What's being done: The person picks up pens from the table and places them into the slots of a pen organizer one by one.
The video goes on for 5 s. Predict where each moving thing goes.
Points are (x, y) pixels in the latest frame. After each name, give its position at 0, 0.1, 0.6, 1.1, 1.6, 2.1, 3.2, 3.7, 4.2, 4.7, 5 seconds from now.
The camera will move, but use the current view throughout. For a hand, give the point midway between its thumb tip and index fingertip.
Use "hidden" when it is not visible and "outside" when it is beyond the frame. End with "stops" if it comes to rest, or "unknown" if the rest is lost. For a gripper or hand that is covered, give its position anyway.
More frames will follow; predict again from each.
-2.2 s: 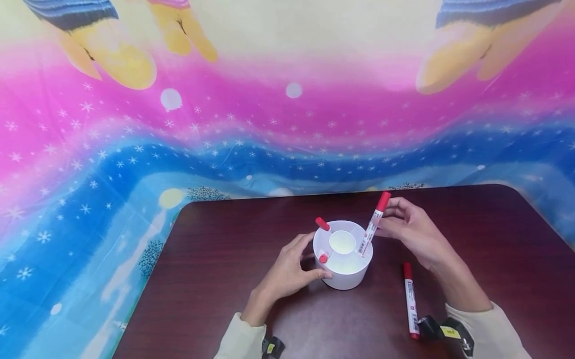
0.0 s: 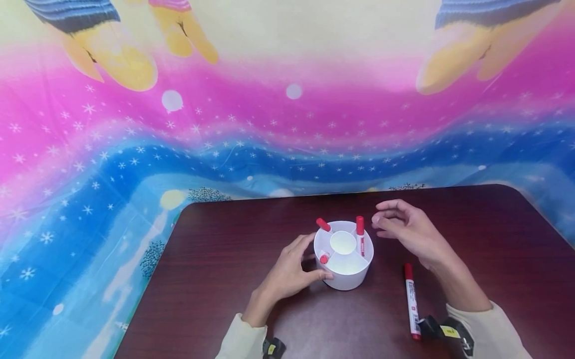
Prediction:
white marker with red cap: (411, 301) (411, 301) (411, 301) (411, 301) (411, 301) (411, 301) (411, 301) (413, 302) (409, 283) (405, 273) (403, 269)
right hand: (379, 214) (378, 215) (398, 220) (409, 235) (415, 248) (419, 259) (416, 280) (410, 283) (410, 265) (406, 255) (403, 252)

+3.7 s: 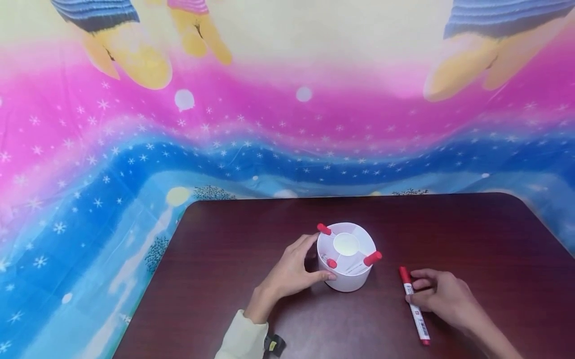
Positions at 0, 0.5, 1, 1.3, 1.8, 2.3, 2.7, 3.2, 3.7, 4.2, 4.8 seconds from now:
white marker with red cap: (414, 305) (411, 286) (407, 276) (405, 272) (401, 260) (398, 248) (396, 237) (393, 228) (393, 220) (389, 219) (382, 222)
right hand: (411, 287) (411, 269) (408, 259) (406, 255) (403, 244) (401, 234) (401, 222) (399, 213) (400, 207) (396, 210) (391, 213)

